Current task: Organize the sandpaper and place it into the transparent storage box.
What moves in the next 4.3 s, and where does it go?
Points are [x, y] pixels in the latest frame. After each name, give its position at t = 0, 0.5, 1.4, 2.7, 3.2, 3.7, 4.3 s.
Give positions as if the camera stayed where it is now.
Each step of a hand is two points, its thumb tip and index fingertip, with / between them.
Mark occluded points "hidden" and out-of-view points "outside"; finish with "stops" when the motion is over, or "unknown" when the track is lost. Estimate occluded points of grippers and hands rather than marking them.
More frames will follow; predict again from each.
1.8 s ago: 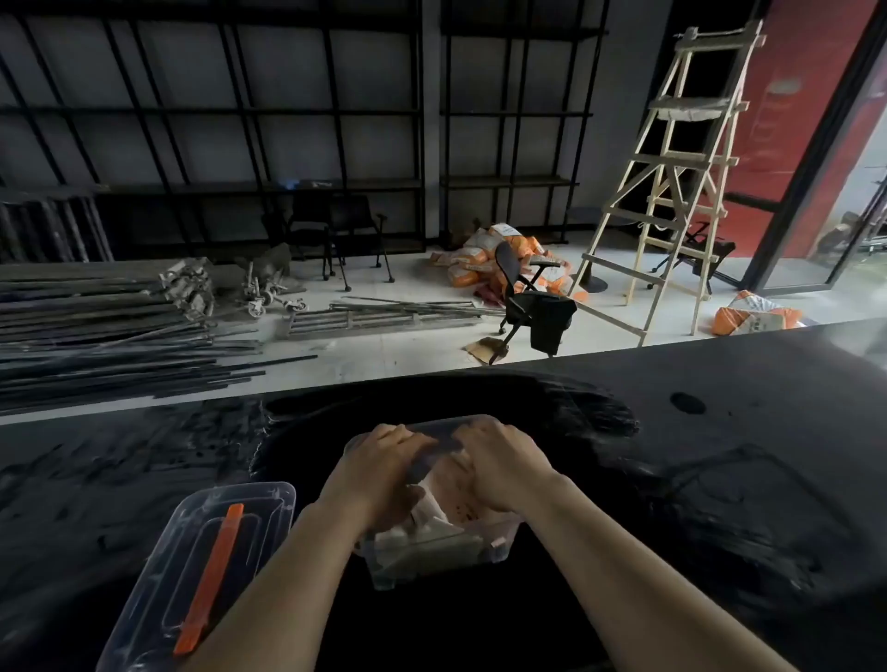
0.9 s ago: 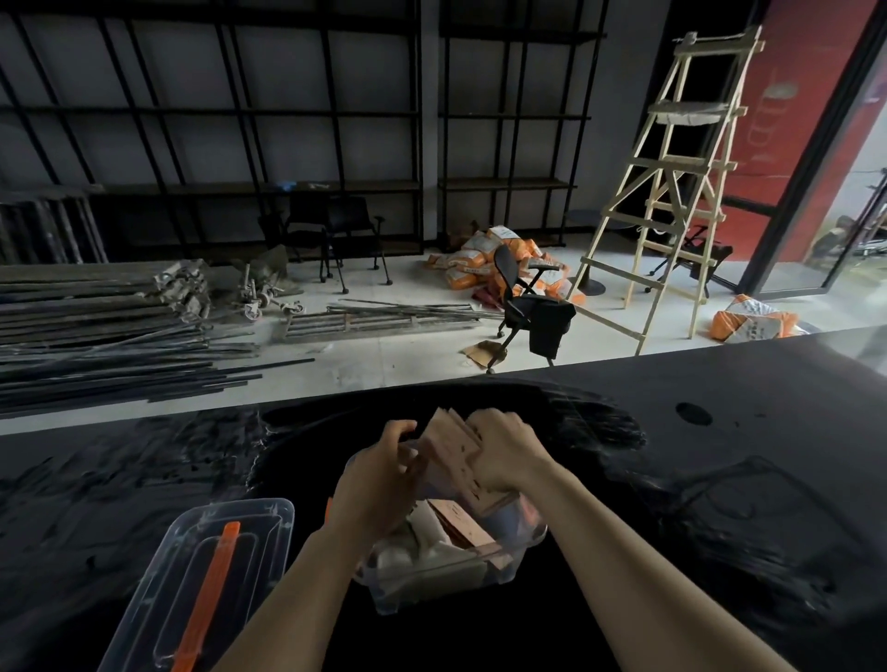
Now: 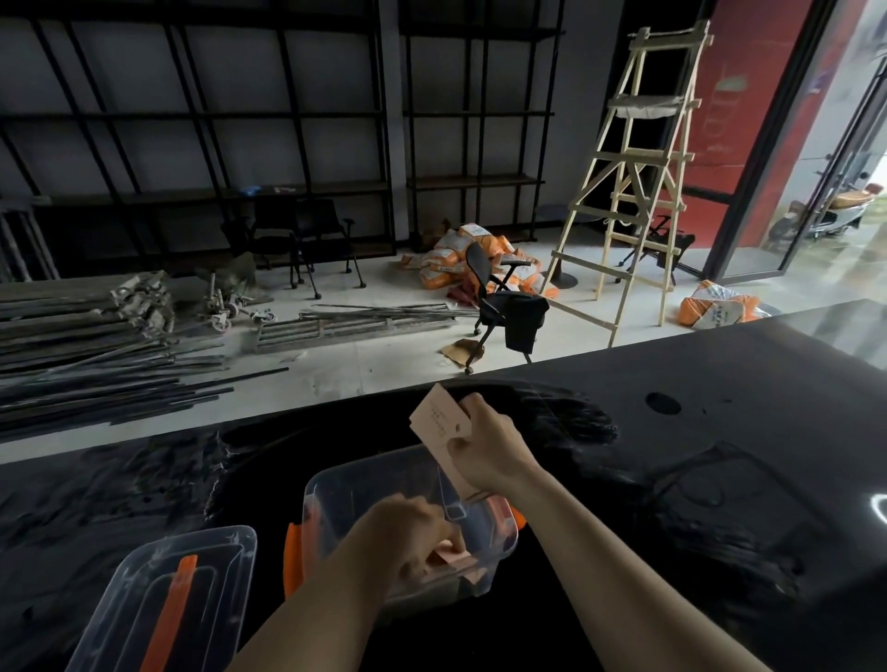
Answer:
stack of brown sandpaper sheets: [446, 436] [446, 443] [411, 435] [401, 398] [410, 411] [394, 400] [404, 417]
left hand: [413, 560]/[460, 541] [423, 470]/[451, 450] [402, 404]/[404, 358] [382, 415]/[379, 368] [375, 378]/[361, 350] [379, 374]/[382, 359] [380, 374]/[386, 351]
right hand: [457, 439]/[457, 407] [448, 427]/[450, 410] [421, 455]/[395, 422] [413, 404]/[406, 402] [419, 417]/[416, 385] [395, 417]/[402, 402] [394, 415]/[388, 417]

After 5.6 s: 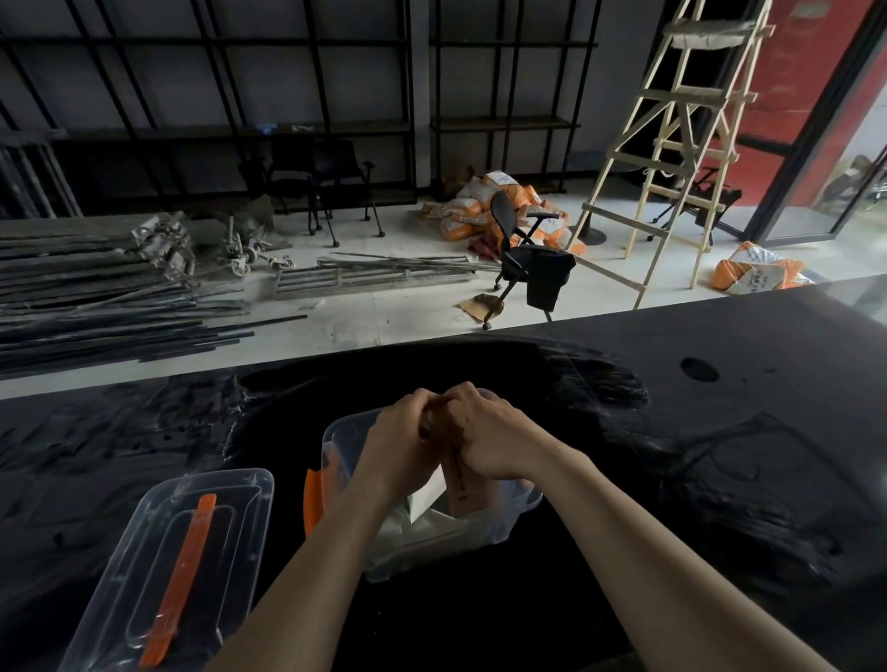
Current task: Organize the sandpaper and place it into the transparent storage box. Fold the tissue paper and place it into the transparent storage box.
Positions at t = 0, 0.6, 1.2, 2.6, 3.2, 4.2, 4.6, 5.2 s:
stack of brown sandpaper sheets: [464, 474] [466, 485] [465, 507] [466, 502] [479, 503] stops
white tissue paper: [425, 496] [425, 496] hidden hidden [442, 508] [448, 485] [435, 410] [437, 402]
left hand: [449, 423]/[446, 400] [443, 452]/[429, 431] [456, 480]/[450, 426] [447, 492]/[452, 455] [408, 491]/[444, 473] [394, 396]/[404, 399] [376, 363]/[381, 355] [403, 370]/[375, 339]
right hand: [464, 443]/[444, 403] [469, 466]/[451, 431] [467, 463]/[472, 435] [473, 455]/[472, 449] [450, 515]/[450, 499] [479, 452]/[468, 463] [470, 396]/[460, 393] [469, 376]/[445, 380]

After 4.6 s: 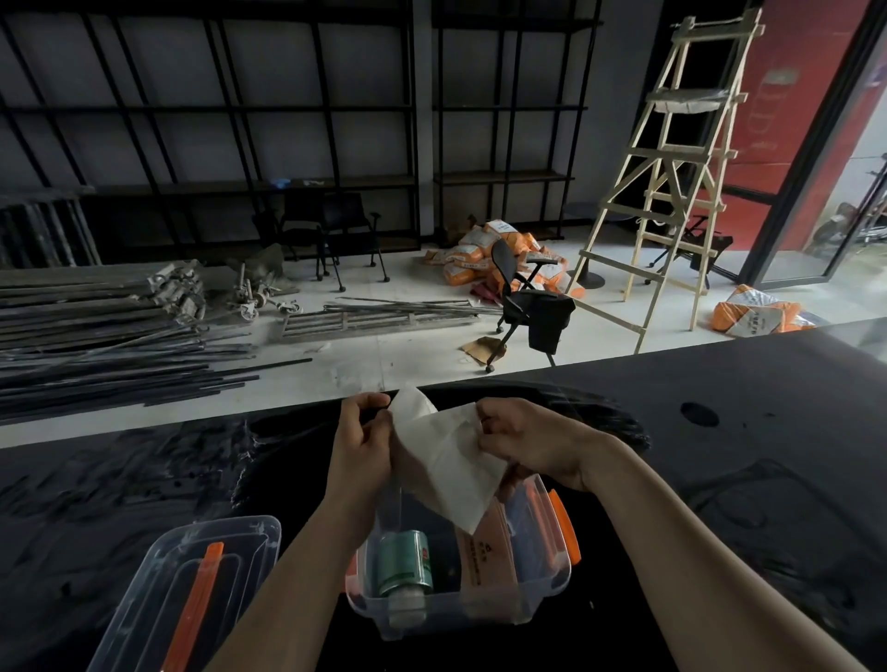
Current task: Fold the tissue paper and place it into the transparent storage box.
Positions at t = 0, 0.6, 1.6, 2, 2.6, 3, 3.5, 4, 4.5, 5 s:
white tissue paper: [443, 457] [453, 456] [438, 420] [434, 427] [417, 407] [427, 389] [430, 405] [467, 440] [463, 447] [463, 449]
small green bottle with white cap: [405, 571] [405, 571] [405, 571] [405, 571] [405, 571] [405, 571] [405, 571] [405, 571] [429, 582] [429, 557]
left hand: [385, 411]/[390, 403] [411, 417]/[384, 387] [398, 407]/[400, 410] [403, 410]/[399, 383] [392, 390]/[395, 381] [419, 396]/[431, 388] [405, 397]/[413, 383] [417, 538]/[447, 533] [415, 580]/[447, 577] [418, 559]/[451, 532]
right hand: [474, 442]/[465, 440] [473, 423]/[451, 427] [458, 380]/[460, 371] [438, 373]/[451, 366] [418, 401]/[416, 408] [425, 390]/[425, 396] [414, 422]/[416, 420] [476, 438]/[485, 429] [475, 447]/[479, 437] [476, 450]/[481, 442]

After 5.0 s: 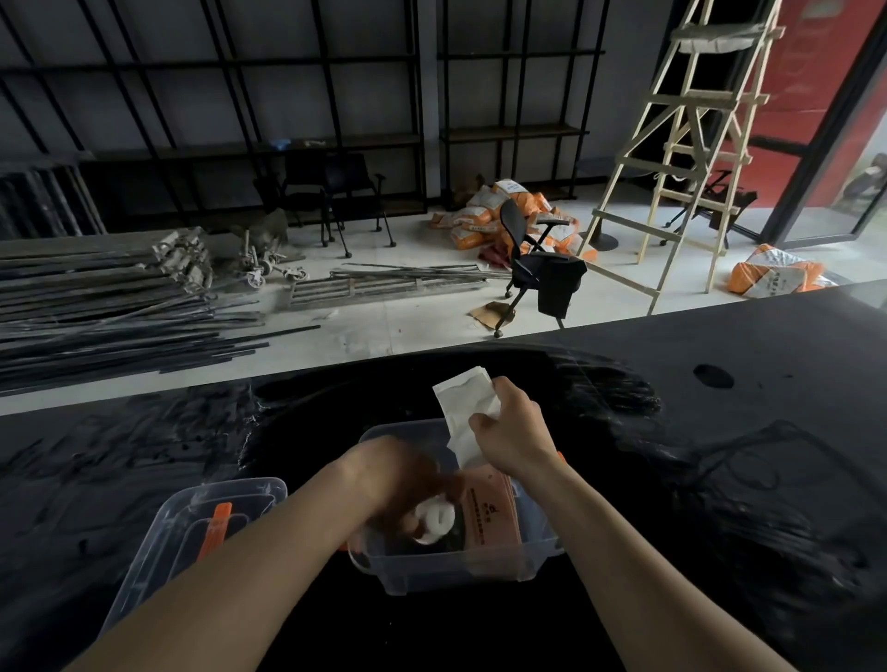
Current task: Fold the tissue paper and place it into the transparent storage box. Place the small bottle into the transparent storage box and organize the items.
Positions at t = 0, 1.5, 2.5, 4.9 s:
stack of brown sandpaper sheets: [489, 513] [489, 513] [489, 513] [508, 522]
white tissue paper: [467, 413] [426, 543] [420, 551] [388, 527]
small green bottle with white cap: [431, 520] [412, 490] [404, 489] [404, 489]
left hand: [421, 521]/[455, 494] [410, 477]/[404, 465] [409, 478]/[402, 473] [491, 485]/[480, 449]
right hand: [480, 414]/[485, 405] [435, 512]/[435, 498] [463, 512]/[440, 513] [488, 430]/[498, 422]

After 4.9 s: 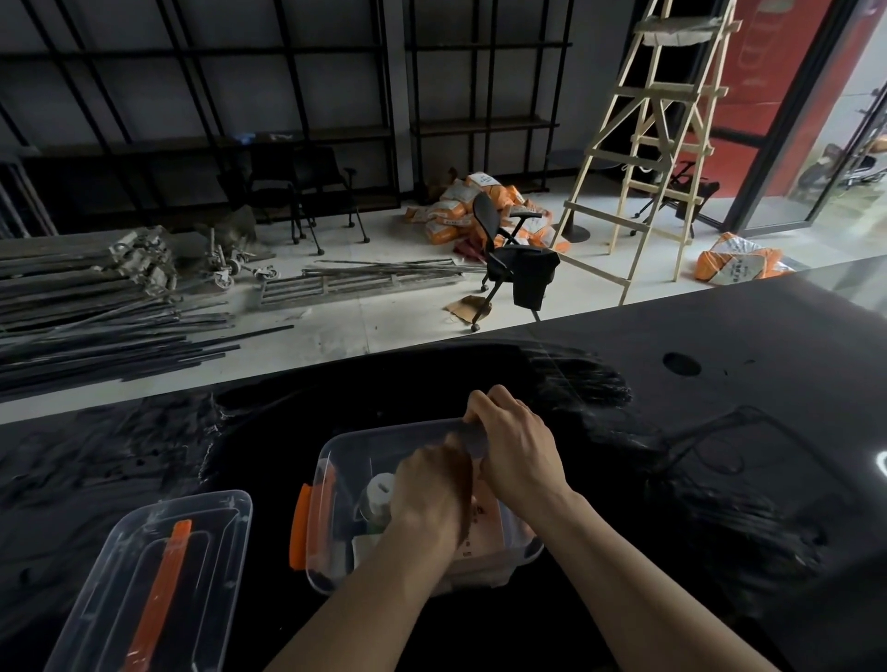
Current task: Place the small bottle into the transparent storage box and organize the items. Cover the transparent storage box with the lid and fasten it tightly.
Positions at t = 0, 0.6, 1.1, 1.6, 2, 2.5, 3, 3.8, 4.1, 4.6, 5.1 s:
stack of brown sandpaper sheets: [481, 524] [475, 528] [474, 521] [444, 488] stops
transparent storage box with orange latches: [420, 509] [419, 508] [419, 512] [418, 516] [419, 517] [394, 488] stops
transparent lid with orange handle: [158, 596] [158, 596] [158, 596] [158, 596] [158, 596] [158, 596] [158, 596] [126, 605] [50, 453] [332, 387] [396, 446]
left hand: [464, 486]/[452, 449] [473, 511]/[467, 473] [456, 506]/[456, 486] [447, 474]/[450, 469] [338, 462]/[315, 432] [315, 435]/[302, 430] [87, 545]/[31, 550] outside outside [193, 410]/[189, 388] [305, 444]/[284, 436]
right hand: [458, 430]/[468, 422] [479, 443]/[469, 423] [478, 460]/[467, 419] [483, 450]/[472, 400] [504, 438]/[505, 422] [475, 413]/[475, 394] [182, 451]/[184, 425] [204, 513]/[210, 493] [180, 382]/[162, 390] [407, 363]/[412, 336] [484, 419]/[480, 389]

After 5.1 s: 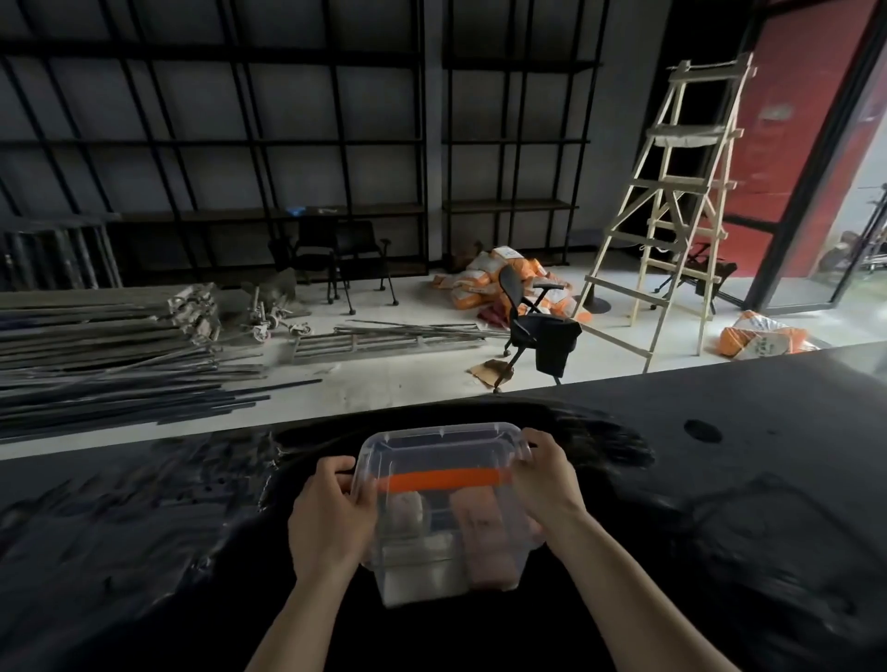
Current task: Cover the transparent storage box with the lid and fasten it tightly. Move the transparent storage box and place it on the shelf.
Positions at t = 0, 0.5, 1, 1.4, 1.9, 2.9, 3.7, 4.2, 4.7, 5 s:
stack of brown sandpaper sheets: [481, 529] [481, 529] [481, 529] [481, 529] [481, 529] [505, 498] hidden hidden hidden hidden
white tissue paper: [420, 565] [420, 565] [420, 565] [420, 565] [420, 565] [445, 527] hidden hidden hidden hidden
small green bottle with white cap: [405, 514] [405, 514] [405, 514] [405, 514] [405, 514] [431, 481] hidden hidden hidden hidden
transparent storage box with orange latches: [448, 531] [448, 531] [448, 531] [448, 531] [448, 531] [474, 496] outside hidden hidden hidden
transparent lid with orange handle: [443, 482] [445, 491] [445, 492] [445, 492] [445, 490] [469, 458] outside hidden hidden hidden
left hand: [371, 472]/[352, 464] [380, 472]/[364, 446] [383, 466]/[366, 448] [387, 492]/[369, 514] [372, 475]/[368, 501] [428, 451]/[400, 432] outside unknown
right hand: [521, 462]/[517, 437] [517, 465]/[514, 449] [492, 469]/[514, 451] [500, 467]/[525, 499] [514, 452]/[523, 485] [518, 447]/[528, 451] outside unknown

